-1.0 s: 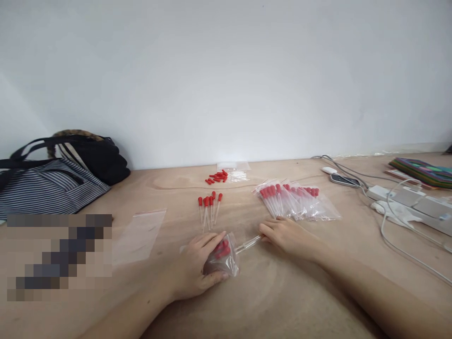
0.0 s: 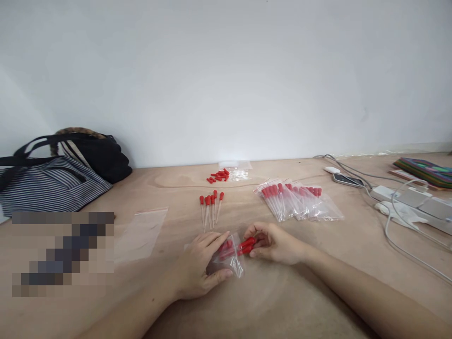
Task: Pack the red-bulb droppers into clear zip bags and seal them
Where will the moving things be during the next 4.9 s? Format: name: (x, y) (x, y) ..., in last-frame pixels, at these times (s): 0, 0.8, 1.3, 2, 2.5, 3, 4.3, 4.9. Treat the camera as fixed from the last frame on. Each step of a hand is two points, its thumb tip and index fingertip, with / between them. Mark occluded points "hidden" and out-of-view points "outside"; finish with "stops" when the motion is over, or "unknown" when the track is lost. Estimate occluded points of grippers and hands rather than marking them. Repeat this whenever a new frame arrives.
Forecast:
clear zip bag: (223, 257) (222, 256) (222, 256) (223, 256) (224, 256) (223, 255) (263, 257) (242, 223)
pair of red-bulb droppers: (239, 250) (222, 254) hidden hidden hidden hidden hidden hidden
red-bulb dropper: (220, 206) (220, 206) (219, 206) (240, 217) (254, 243) (238, 256) hidden hidden
left hand: (230, 272)/(233, 236) (230, 273)/(232, 235) (223, 277)/(227, 231) (222, 279)/(229, 234) (225, 273)/(231, 233) (226, 273)/(232, 235) (260, 265)/(266, 235) (233, 237)/(232, 235)
right hand: (248, 258)/(244, 244) (231, 247)/(230, 252) (233, 206)/(221, 201) (247, 212)/(247, 211) (262, 237)/(263, 242) (244, 260)/(241, 254) (269, 247)/(272, 245) (253, 243)/(253, 221)

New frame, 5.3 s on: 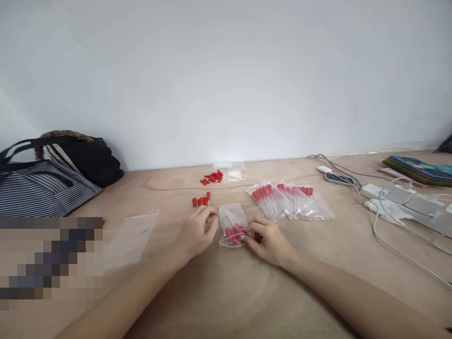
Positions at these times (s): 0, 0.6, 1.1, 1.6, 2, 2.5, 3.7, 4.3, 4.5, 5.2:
left hand: (215, 221)/(219, 219) (223, 208)/(220, 213) (219, 204)/(220, 207) (226, 244)/(229, 244) (224, 245)/(229, 248) (227, 242)/(229, 247) (230, 241)/(231, 248) (229, 241)/(234, 242) (229, 239)/(235, 243) (231, 247)/(232, 243)
right hand: (246, 238)/(242, 237) (252, 238)/(249, 243) (254, 236)/(250, 241) (250, 236)/(246, 232) (253, 234)/(245, 231) (247, 235)/(242, 226) (250, 230)/(241, 230) (244, 233)/(241, 230) stops

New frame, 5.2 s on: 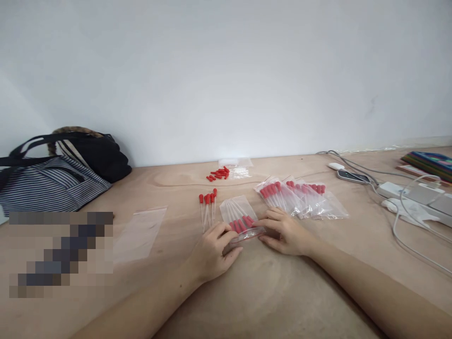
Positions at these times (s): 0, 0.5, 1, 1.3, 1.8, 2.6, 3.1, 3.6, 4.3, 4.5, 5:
left hand: (238, 244)/(240, 240) (237, 241)/(237, 237) (230, 236)/(232, 236) (231, 237)/(233, 237) (233, 236)/(234, 236) (230, 235)/(231, 238) (228, 230)/(229, 235) (230, 231)/(236, 232) (237, 233)/(243, 231) stops
right hand: (262, 236)/(252, 227) (265, 226)/(264, 230) (254, 230)/(249, 229) (249, 234)/(246, 233) (248, 233)/(252, 239) (251, 227)/(250, 230) (260, 225)/(259, 230) (255, 227)/(253, 229) (248, 230)/(247, 233) stops

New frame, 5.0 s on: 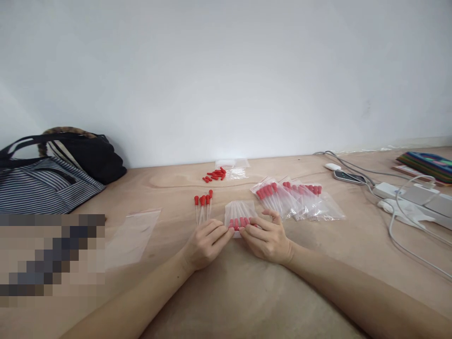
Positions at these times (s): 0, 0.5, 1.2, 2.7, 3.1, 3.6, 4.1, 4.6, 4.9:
clear zip bag: (240, 218) (237, 219) (237, 220) (234, 217) (255, 205) (257, 198) stops
clear zip bag: (133, 237) (133, 237) (133, 237) (133, 237) (133, 237) (120, 241) (184, 267) (207, 252) (205, 253)
left hand: (229, 236)/(236, 233) (225, 232)/(232, 232) (229, 235)/(236, 232) (215, 217)/(216, 209) (206, 222)/(206, 216) (171, 218)/(173, 210) (171, 293)/(185, 261) (227, 258)/(229, 239) (234, 266)/(231, 230)
right hand: (244, 232)/(242, 234) (250, 229)/(246, 231) (245, 232)/(241, 236) (248, 219)/(243, 218) (260, 206)/(264, 208) (262, 200)/(265, 193) (249, 221)/(249, 221) (247, 246)/(242, 247) (245, 248)/(238, 249)

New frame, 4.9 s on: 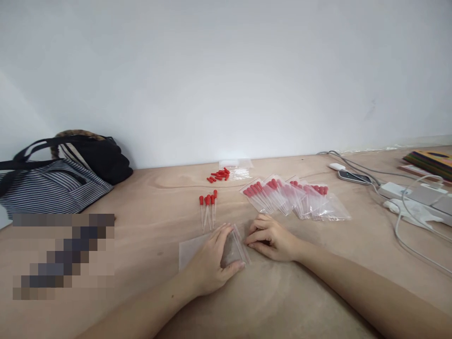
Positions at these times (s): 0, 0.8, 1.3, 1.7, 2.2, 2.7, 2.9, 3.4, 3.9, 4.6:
clear zip bag: (213, 250) (213, 251) (216, 251) (218, 253) (213, 252) (209, 245) (208, 240) (218, 235) stops
pair of red-bulb droppers: hidden hidden hidden hidden hidden (237, 208) (246, 208) (260, 236) (247, 233) (250, 237)
red-bulb dropper: hidden hidden hidden hidden hidden (234, 204) (242, 204) stops
left hand: (241, 263)/(237, 229) (243, 270)/(236, 224) (241, 267)/(231, 223) (243, 272)/(237, 229) (239, 279)/(235, 232) (231, 264)/(227, 226) (228, 258)/(225, 221) (239, 259)/(236, 215) stops
right hand: (251, 246)/(244, 247) (256, 257)/(233, 259) (251, 261)/(225, 255) (243, 216)/(233, 217) (209, 210)/(207, 210) (235, 209)/(235, 209) (242, 211)/(243, 211) (268, 229)/(255, 225) (257, 236)/(242, 225) (263, 245)/(254, 229)

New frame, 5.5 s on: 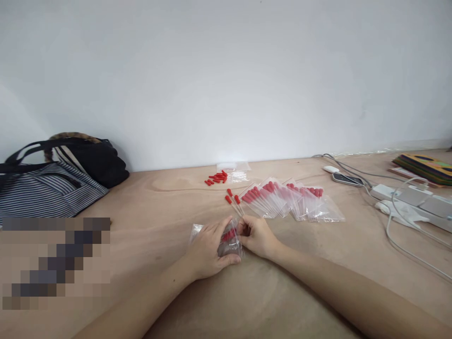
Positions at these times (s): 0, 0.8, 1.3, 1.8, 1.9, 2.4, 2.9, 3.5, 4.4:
red-bulb dropper: (241, 208) (240, 206) (257, 218) (260, 221) (252, 226) (244, 233) (228, 243) hidden hidden
red-bulb dropper: (235, 209) (235, 209) (247, 216) (242, 219) (242, 219) (242, 219) (242, 219) (239, 213) (244, 231)
right hand: (241, 238)/(243, 236) (236, 212)/(242, 204) (252, 223)/(256, 215) (252, 219)/(260, 216) (251, 216)/(254, 222) (247, 226)/(254, 223) (234, 245)/(236, 241) (237, 216)/(234, 211) (250, 218)/(254, 218)

